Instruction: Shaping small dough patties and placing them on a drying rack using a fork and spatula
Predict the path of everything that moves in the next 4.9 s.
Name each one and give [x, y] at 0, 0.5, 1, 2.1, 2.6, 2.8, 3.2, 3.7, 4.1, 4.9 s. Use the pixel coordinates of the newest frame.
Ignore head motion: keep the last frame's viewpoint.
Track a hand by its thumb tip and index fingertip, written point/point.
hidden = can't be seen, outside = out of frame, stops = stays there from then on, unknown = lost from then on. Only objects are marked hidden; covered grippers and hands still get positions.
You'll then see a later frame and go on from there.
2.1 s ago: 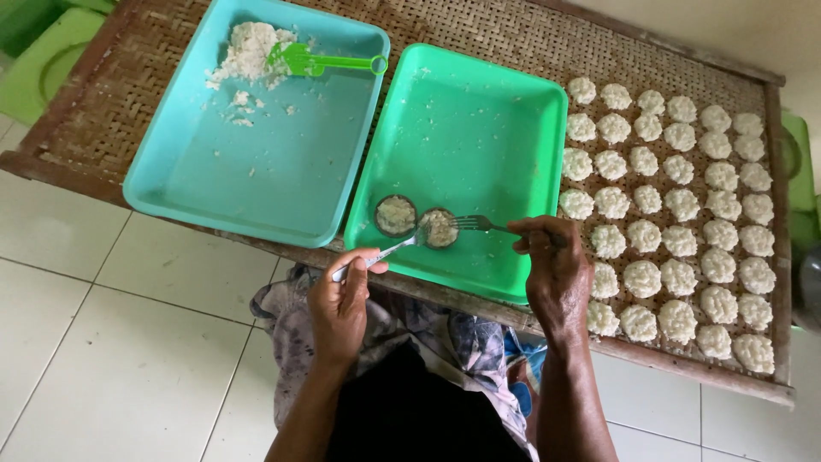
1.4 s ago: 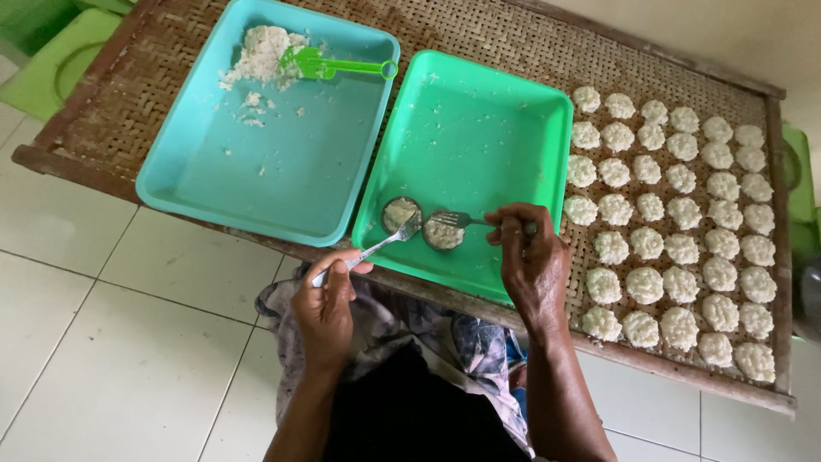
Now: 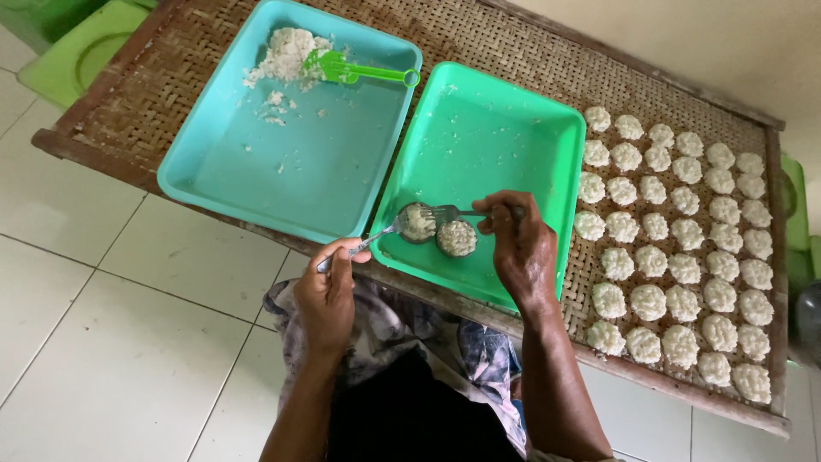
metal fork with dough on its tines: [363, 244] [360, 253] [362, 260] [361, 246] [367, 250] [365, 252] [361, 259] [352, 262] [359, 264] [375, 266]
darker metal fork: [470, 213] [460, 214] [472, 233] [451, 208] [468, 215] [474, 225] [482, 234] [469, 241] [481, 240] [484, 230]
left hand: [340, 252]/[359, 243] [339, 258]/[358, 249] [337, 268]/[358, 259] [339, 252]/[358, 241] [347, 255]/[364, 245] [344, 261]/[363, 252] [336, 266]/[355, 256] [328, 269]/[349, 258] [334, 274]/[355, 263] [352, 274]/[372, 265]
right hand: [502, 207]/[487, 205] [490, 210]/[477, 208] [505, 230]/[491, 227] [481, 198]/[468, 199] [498, 211]/[485, 211] [503, 221]/[488, 219] [508, 232]/[490, 229] [498, 239]/[483, 235] [514, 241]/[498, 234] [515, 232]/[500, 226]

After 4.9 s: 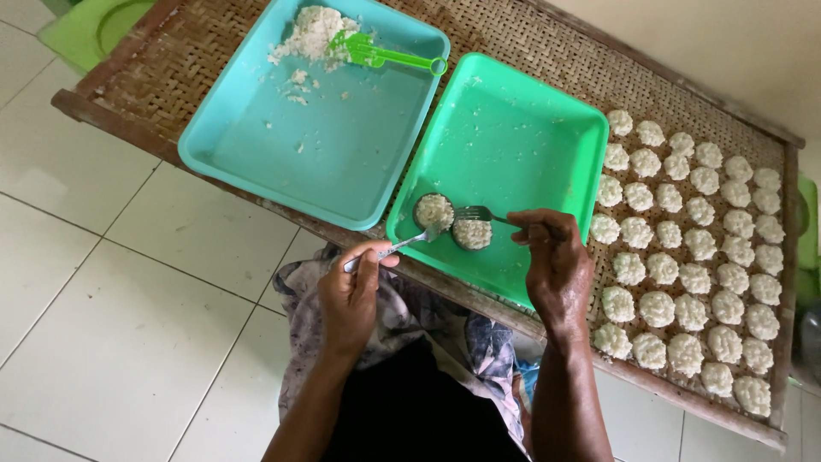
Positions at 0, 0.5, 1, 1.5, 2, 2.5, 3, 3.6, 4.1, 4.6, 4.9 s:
metal fork with dough on its tines: [394, 248] [379, 245] [380, 244] [376, 243] [370, 243] [366, 237] [417, 232] [493, 165] [509, 77] [501, 79] [494, 69]
darker metal fork: [505, 221] [505, 230] [504, 220] [495, 223] [491, 208] [468, 211] [424, 221] [462, 129] [488, 57] [480, 58] [473, 54]
metal ring mold: [434, 213] [434, 213] [434, 213] [434, 213] [434, 213] [434, 213] [434, 213] [434, 213] [452, 199] [447, 199] [466, 163]
left hand: [371, 254]/[391, 247] [354, 252]/[376, 243] [357, 250]/[377, 241] [350, 247]/[372, 239] [345, 249]/[367, 240] [339, 244]/[361, 234] [409, 231]/[427, 228] [467, 147]/[476, 149] [488, 66]/[503, 66] [482, 71]/[497, 72] [471, 59]/[487, 58]
right hand: [536, 225]/[522, 218] [543, 228]/[527, 225] [536, 219]/[522, 216] [527, 222]/[511, 219] [519, 211]/[502, 204] [490, 213]/[477, 205] [433, 266]/[418, 258] [480, 202]/[461, 195] [459, 224]/[451, 188] [448, 225]/[439, 187] [465, 195]/[460, 154]

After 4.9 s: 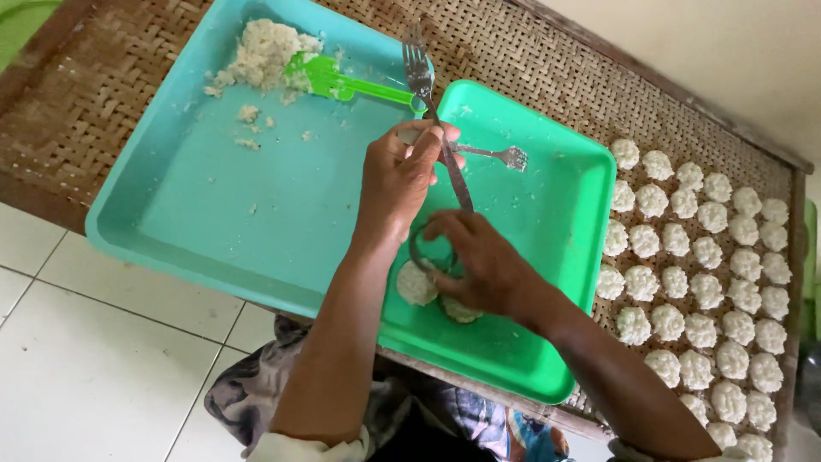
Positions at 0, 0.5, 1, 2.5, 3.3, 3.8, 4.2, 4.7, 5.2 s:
metal fork with dough on its tines: [467, 149] [457, 154] [463, 161] [453, 185] [472, 239] [421, 245] [410, 232] [422, 210] [415, 186]
darker metal fork: [439, 128] [426, 123] [435, 137] [427, 156] [438, 211] [387, 219] [382, 206] [394, 183] [380, 157]
metal ring mold: [434, 249] [428, 233] [413, 242] stops
metal ring mold: [463, 303] [463, 303] [463, 303] [463, 303] [432, 311] [434, 315] [441, 310] [452, 304] [459, 251]
left hand: [437, 136]/[459, 133] [430, 140]/[451, 139] [439, 151]/[460, 148] [432, 174]/[448, 173] [439, 225]/[460, 219] [390, 232]/[412, 229] [385, 220]/[404, 218] [394, 195]/[410, 195] [379, 176]/[397, 177]
right hand: [433, 282]/[426, 236] [431, 259]/[427, 212] [461, 257]/[453, 221] [466, 301]/[451, 257] [436, 333]/[420, 289] [433, 340]/[419, 297] [436, 343]/[425, 276] [448, 331]/[442, 262] [444, 272]/[461, 224]

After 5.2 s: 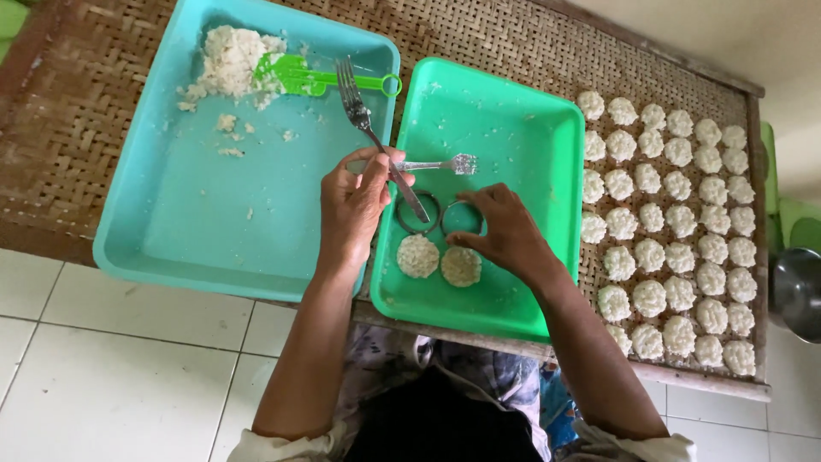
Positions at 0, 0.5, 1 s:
metal fork with dough on its tines: [416, 166] [296, 164] [194, 176]
darker metal fork: [380, 144] [250, 176] [163, 233]
metal ring mold: [462, 221] [449, 236] [449, 236]
green plastic spatula: [325, 80] [325, 80] [324, 103]
left hand: [382, 162]/[398, 160] [265, 185]/[283, 173] [173, 227]/[187, 208]
right hand: [450, 243]/[458, 197] [486, 167]/[480, 152] [351, 119]/[341, 93]

